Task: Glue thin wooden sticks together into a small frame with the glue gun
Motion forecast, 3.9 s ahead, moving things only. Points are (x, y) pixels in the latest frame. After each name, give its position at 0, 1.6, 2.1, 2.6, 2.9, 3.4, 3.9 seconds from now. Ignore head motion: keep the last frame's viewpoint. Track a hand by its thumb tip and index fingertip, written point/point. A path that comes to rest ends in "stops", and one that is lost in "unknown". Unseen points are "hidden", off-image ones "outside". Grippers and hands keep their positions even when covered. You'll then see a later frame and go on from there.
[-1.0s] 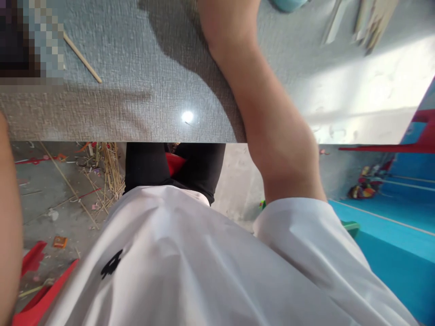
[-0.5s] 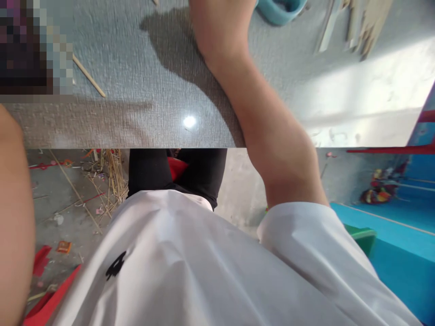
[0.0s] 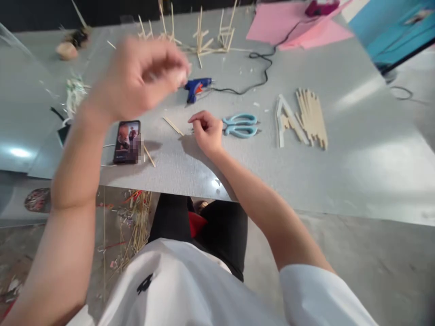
thin wooden stick: (148, 155) (148, 155) (148, 155) (148, 155) (139, 143) (165, 125) (169, 130)
right hand: (195, 119)/(189, 125) (192, 120)/(185, 122) (186, 115)/(188, 122) (175, 128)/(179, 128) (181, 129)/(180, 129) (185, 128)/(178, 128) (186, 130)/(179, 130)

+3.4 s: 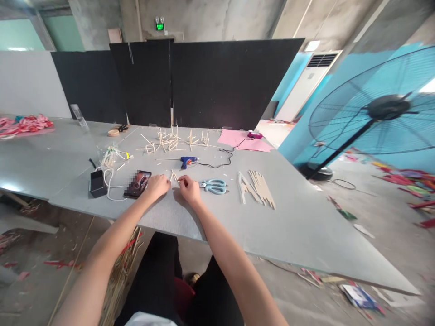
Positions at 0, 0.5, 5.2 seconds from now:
thin wooden stick: (170, 178) (172, 182) (203, 166)
thin wooden stick: (175, 177) (177, 179) (206, 165)
left hand: (166, 181)/(163, 183) (150, 193)/(146, 194) unknown
right hand: (183, 182)/(178, 181) (183, 183)/(179, 182) (201, 168)/(193, 169)

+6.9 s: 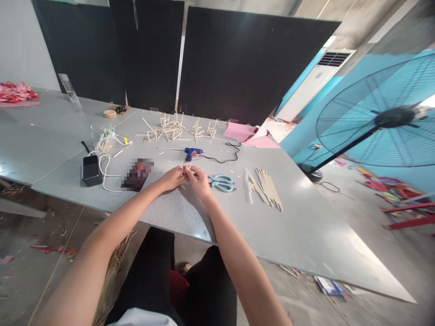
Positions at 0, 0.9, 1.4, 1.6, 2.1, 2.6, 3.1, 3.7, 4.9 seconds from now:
left hand: (190, 174)/(192, 175) (190, 177)/(192, 177) (187, 179)/(184, 180) (186, 180)/(183, 181) (186, 183)/(185, 182) (184, 183)/(182, 184) (188, 178)/(188, 180) stops
right hand: (186, 169)/(183, 170) (186, 170)/(184, 171) (185, 171)/(181, 171) (182, 173)/(180, 173) (180, 175)/(179, 174) (179, 176)/(178, 175) (187, 169)/(184, 172) stops

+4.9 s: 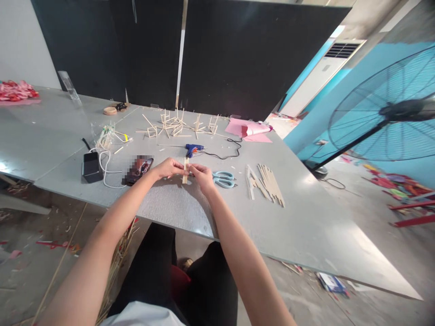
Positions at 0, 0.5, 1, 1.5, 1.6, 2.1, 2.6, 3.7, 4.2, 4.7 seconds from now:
thin wooden stick: (186, 170) (185, 171) (185, 171) (181, 167) (180, 166) (172, 161) (175, 162) (183, 164) (182, 158) (180, 165)
thin wooden stick: (188, 169) (188, 170) (200, 165) (199, 161) (200, 160) (199, 160) (199, 160) (200, 160) (200, 158) (200, 164)
thin wooden stick: (184, 171) (184, 172) (183, 172) (179, 168) (178, 167) (171, 160) stops
left hand: (190, 174)/(188, 175) (189, 173)/(188, 175) (189, 174)/(188, 174) (186, 167)/(184, 170) (183, 166)/(180, 170) (169, 162)/(169, 165) (174, 163)/(173, 166) (187, 163)/(187, 166) (185, 160)/(182, 167) unknown
right hand: (187, 165)/(186, 168) (187, 165)/(187, 167) (202, 162)/(201, 158) (199, 161)/(197, 158) (198, 160)/(196, 160) stops

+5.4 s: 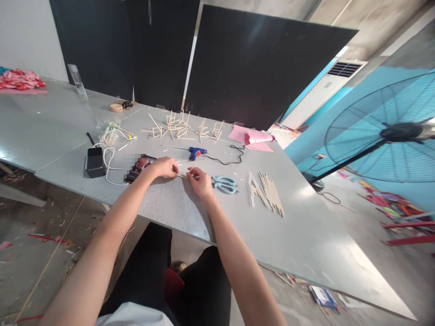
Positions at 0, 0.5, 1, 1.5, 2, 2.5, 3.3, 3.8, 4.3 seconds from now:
thin wooden stick: (189, 173) (187, 173) (187, 173) (187, 174) (187, 175) (187, 175) (206, 165) hidden hidden
left hand: (175, 177)/(177, 176) (178, 178)/(178, 176) (176, 177)/(179, 177) (177, 177)/(179, 178) (177, 177)/(179, 177) (177, 177)/(179, 177) (179, 170)/(179, 171) (182, 164)/(183, 165) (184, 167)/(185, 169)
right hand: (188, 174)/(187, 174) (188, 175)/(186, 172) (188, 175)/(185, 173) (188, 176)/(185, 174) (188, 177)/(185, 174) (187, 176)/(185, 173) (205, 164)/(200, 166) (200, 148)/(204, 150) unknown

